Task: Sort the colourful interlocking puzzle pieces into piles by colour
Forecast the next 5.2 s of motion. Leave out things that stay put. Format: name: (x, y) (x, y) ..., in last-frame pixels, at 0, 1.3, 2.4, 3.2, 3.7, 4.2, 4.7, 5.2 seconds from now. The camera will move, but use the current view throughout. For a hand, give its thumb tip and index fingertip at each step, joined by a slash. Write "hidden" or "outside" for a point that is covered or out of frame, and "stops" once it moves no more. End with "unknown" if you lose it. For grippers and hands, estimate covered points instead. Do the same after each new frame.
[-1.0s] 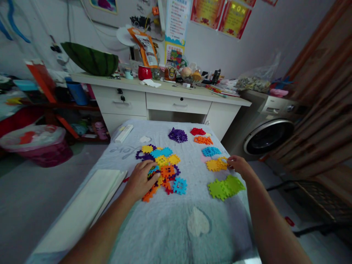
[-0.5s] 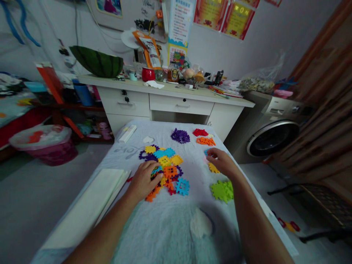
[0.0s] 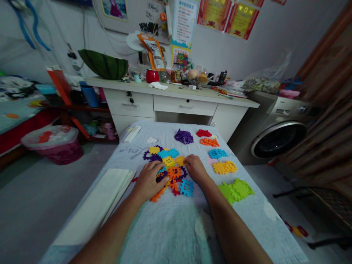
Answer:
yellow puzzle piece: (180, 161) (214, 164) hidden hidden hidden hidden hidden hidden
orange square frame piece: (174, 172) (174, 172) (187, 158) (214, 141) hidden hidden hidden hidden
purple ring gear piece: (181, 172) (181, 172) (181, 172) (181, 172) (181, 172) (181, 174) (183, 166) (186, 143)
left hand: (166, 177)/(166, 166) (167, 176)/(166, 167) (166, 174)/(166, 167) (165, 174)/(165, 166) (167, 173)/(166, 166) (159, 175)/(165, 166) (161, 174)/(165, 166) (161, 172)/(164, 165)
right hand: (189, 165)/(183, 164) (211, 163)/(208, 160) (189, 162)/(190, 159) (214, 142)/(216, 141) (205, 144)/(204, 141) (189, 177)/(179, 169) (187, 172)/(184, 163) (187, 147)/(185, 143)

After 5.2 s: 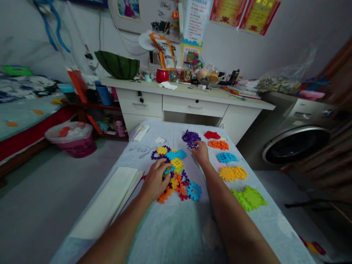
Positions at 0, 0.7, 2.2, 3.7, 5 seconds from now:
solid blue puzzle piece: (181, 154) (181, 154) (185, 155) (229, 156) hidden
solid blue gear piece: (172, 155) (172, 155) (172, 155) (172, 155) (177, 160)
right hand: (195, 149)/(193, 145) (185, 154)/(182, 148) (184, 157)/(182, 150) (227, 153)/(226, 148) (181, 163)/(181, 161)

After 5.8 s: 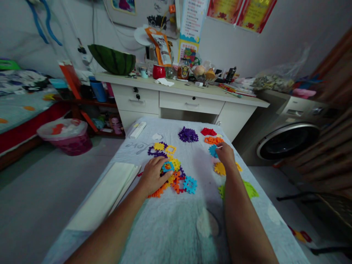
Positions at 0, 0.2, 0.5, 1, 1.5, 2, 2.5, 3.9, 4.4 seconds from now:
yellow square frame piece: (171, 150) (171, 150) (171, 150) (171, 150) (170, 149) (174, 150) (212, 152) hidden hidden
left hand: (171, 171)/(170, 161) (170, 171)/(170, 161) (170, 170)/(169, 161) (167, 166)/(166, 161) (165, 164)/(165, 160) (165, 164)/(165, 161) (167, 165)/(167, 162) (160, 160)/(155, 151) (162, 163)/(155, 150)
right hand: (218, 150)/(216, 146) (221, 152)/(219, 148) (222, 149)/(220, 145) (185, 161)/(180, 158) (172, 153)/(173, 145) (176, 153)/(176, 145) (214, 155)/(213, 149) (167, 153)/(165, 146) (159, 154)/(157, 148)

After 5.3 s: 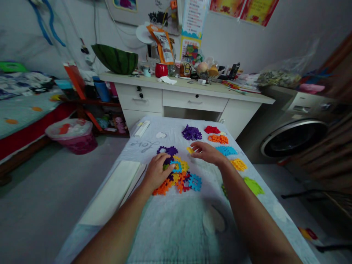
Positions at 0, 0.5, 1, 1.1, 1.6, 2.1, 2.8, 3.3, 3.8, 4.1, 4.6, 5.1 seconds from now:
solid yellow gear piece: (191, 150) (233, 164) hidden hidden hidden hidden hidden hidden hidden hidden hidden hidden
blue ring gear piece: (176, 167) (177, 167) (176, 166) (176, 166) (176, 168) (198, 160) (211, 151) (229, 150) hidden hidden hidden hidden
blue square puzzle piece: (195, 183) (195, 183) (195, 183) (195, 183) (195, 183) (195, 183) (195, 183) (195, 183) (193, 180) (195, 174) (213, 151) (217, 150)
left hand: (173, 164)/(171, 157) (175, 166)/(173, 160) (174, 165)/(173, 161) (174, 165)/(173, 161) (173, 164)/(175, 161) (175, 166)/(175, 163) (174, 167)/(174, 162) (174, 166)/(173, 162) (177, 181)/(173, 162) (173, 196)/(175, 163) (175, 180)/(176, 163) (175, 175)/(175, 158)
right hand: (192, 156)/(190, 147) (231, 168)/(229, 159) (209, 168)/(206, 158) (196, 172)/(193, 162) (178, 173)/(174, 169) (203, 155)/(200, 153) (210, 154)/(213, 151) (229, 146)/(232, 149) (194, 193)/(191, 174) (193, 185)/(191, 168) (211, 157)/(210, 145) (218, 152)/(215, 144)

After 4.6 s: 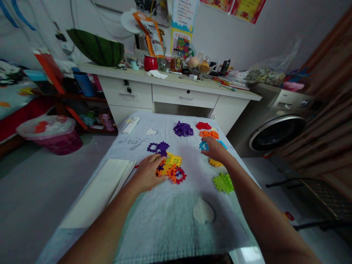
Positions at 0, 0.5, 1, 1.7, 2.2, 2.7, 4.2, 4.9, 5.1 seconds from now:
yellow square window piece: (175, 161) (175, 161) (174, 159) (184, 155) (186, 154) (213, 145) hidden hidden hidden
lime green gear piece: hidden hidden (173, 159) (173, 159) (173, 159) (173, 159) (177, 160) (183, 162) (196, 158)
left hand: (166, 176)/(167, 159) (166, 171)/(166, 154) (165, 169)/(164, 151) (160, 191)/(161, 158) (163, 174)/(162, 154) (166, 165)/(161, 148) (168, 171)/(163, 152) stops
right hand: (202, 152)/(201, 141) (209, 147)/(206, 140) (180, 164)/(178, 156) (191, 160)/(185, 154) (188, 159)/(186, 150) (212, 150)/(212, 143) (182, 161)/(180, 154) (184, 168)/(183, 159) (197, 165)/(195, 156)

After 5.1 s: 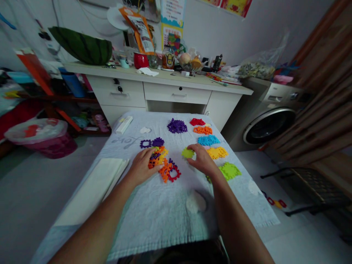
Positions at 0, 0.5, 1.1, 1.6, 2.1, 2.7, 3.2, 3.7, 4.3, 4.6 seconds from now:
lime green gear piece: (188, 153) (234, 165) (232, 168) hidden hidden hidden hidden hidden hidden hidden
orange open puzzle piece: (166, 172) (166, 172) (166, 172) (166, 171) (170, 167) (180, 157) (184, 147) (198, 128) hidden hidden
left hand: (161, 165)/(158, 150) (161, 164)/(158, 150) (160, 163)/(157, 150) (159, 160)/(158, 151) (154, 157)/(157, 150) (157, 156)/(159, 151) stops
right hand: (189, 159)/(187, 151) (235, 168)/(235, 163) (236, 165)/(234, 162) (166, 181)/(166, 163) (171, 168)/(169, 164) (187, 161)/(183, 156) (192, 152)/(189, 151) (204, 131)/(201, 131) (184, 131)/(181, 132) (160, 144)/(160, 138)

